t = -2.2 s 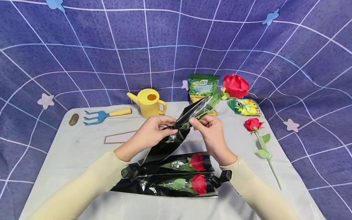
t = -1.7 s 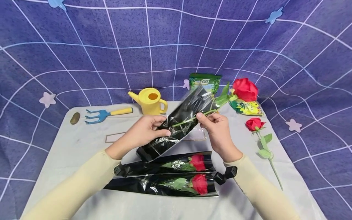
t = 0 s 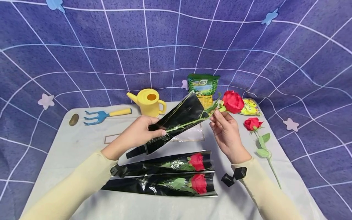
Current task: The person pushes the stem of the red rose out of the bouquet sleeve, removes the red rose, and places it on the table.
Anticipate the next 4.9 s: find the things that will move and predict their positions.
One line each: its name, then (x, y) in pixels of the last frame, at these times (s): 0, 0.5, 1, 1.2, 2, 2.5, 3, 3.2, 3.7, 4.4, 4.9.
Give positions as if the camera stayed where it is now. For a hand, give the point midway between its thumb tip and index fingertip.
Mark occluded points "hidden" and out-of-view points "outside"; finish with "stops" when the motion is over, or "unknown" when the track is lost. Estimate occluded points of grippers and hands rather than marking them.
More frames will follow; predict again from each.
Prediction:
short-stemmed red rose: (211, 114) (238, 107) (257, 137) (255, 143) (251, 144) (248, 140) stops
black bouquet sleeve: (173, 123) (165, 122) (165, 125) (167, 127) (167, 129) (170, 137) (166, 132) (163, 135) (159, 140) (154, 140) (154, 140)
left hand: (162, 132) (152, 132) (151, 135) (152, 137) (157, 139) (159, 144) (123, 139) (117, 138) (116, 142) (148, 166) (149, 166)
right hand: (213, 113) (240, 103) (252, 129) (249, 138) (234, 127) (199, 126) (207, 126) (199, 135) (197, 137) (186, 162) (186, 161)

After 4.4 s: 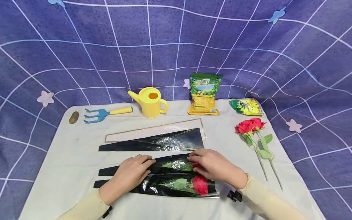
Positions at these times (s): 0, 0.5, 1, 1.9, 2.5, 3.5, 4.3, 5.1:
red rose with twine: (178, 164) (179, 162) (180, 158) (185, 145) (188, 118) (200, 108) (206, 106) (207, 99)
black bouquet sleeve: (162, 166) (162, 165) (162, 163) (161, 153) (169, 132) (181, 128) (182, 126) (185, 121)
left hand: (149, 166) (150, 166) (152, 165) (147, 153) (150, 142) (165, 147) (163, 145) (164, 144)
right hand: (188, 163) (188, 161) (189, 156) (199, 140) (188, 142) (185, 116) stops

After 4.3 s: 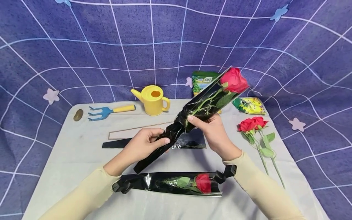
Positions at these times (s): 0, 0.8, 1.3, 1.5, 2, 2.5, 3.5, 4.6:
red rose with twine: (208, 102) (209, 96) (214, 93) (215, 94) (225, 96) (226, 95) (231, 87) (230, 97)
left hand: (165, 142) (166, 140) (169, 136) (169, 136) (157, 144) (159, 144) (165, 139) (166, 136)
right hand: (188, 114) (186, 113) (176, 125) (177, 124) (187, 114) (198, 107) (186, 118) (188, 124)

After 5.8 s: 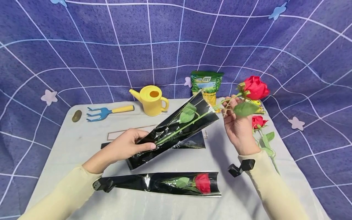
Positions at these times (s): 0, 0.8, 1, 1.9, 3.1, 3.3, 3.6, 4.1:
red rose with twine: (220, 108) (295, 99) (287, 113) (241, 143) (232, 140) stops
black bouquet sleeve: (172, 131) (164, 136) (163, 137) (165, 140) (163, 145) (160, 142) (159, 145) (158, 149)
left hand: (144, 147) (130, 150) (131, 150) (144, 152) (143, 154) (123, 148) (112, 147) (112, 149)
right hand: (229, 99) (304, 86) (288, 98) (232, 126) (200, 135) (204, 134) (200, 138) (195, 143)

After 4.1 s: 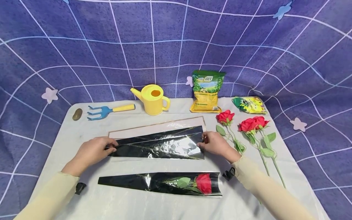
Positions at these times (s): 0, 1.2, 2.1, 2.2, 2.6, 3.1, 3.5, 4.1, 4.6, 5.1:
black bouquet sleeve: (159, 149) (169, 152) stops
long-stemmed red rose: (184, 183) (185, 182) (190, 138) (191, 137) (193, 119) (203, 110) (203, 106) (206, 110) (218, 108) (221, 101)
black bouquet sleeve: (162, 183) (163, 182) (165, 146) (166, 144) (168, 131) (178, 125) (179, 124) (180, 128) (181, 126) (183, 123)
left hand: (113, 148) (149, 183) (149, 147) (150, 147) (150, 136) (157, 138) (153, 144) (164, 141) (148, 141) (156, 141)
right hand: (196, 143) (189, 182) (197, 133) (197, 134) (186, 143) (189, 115) (186, 113) (181, 122) (194, 112) (196, 107)

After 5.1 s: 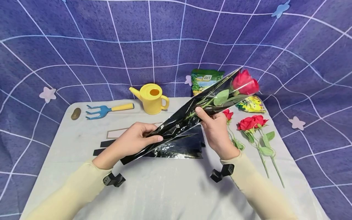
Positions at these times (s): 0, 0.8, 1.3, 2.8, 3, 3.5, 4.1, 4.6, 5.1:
long-stemmed red rose: (219, 100) (226, 100) (229, 101) (228, 100) (233, 103) (223, 106) (216, 112) (218, 115) (239, 114)
black bouquet sleeve: (181, 122) (184, 124) (183, 123) (180, 128) (175, 128) (178, 128) (172, 132) (174, 136) (161, 147)
left hand: (154, 140) (154, 141) (159, 135) (161, 137) (156, 140) (164, 138) (148, 144) (148, 146) (143, 152)
right hand: (195, 106) (192, 110) (193, 110) (189, 116) (192, 113) (190, 123) (228, 114) (228, 111) (252, 107)

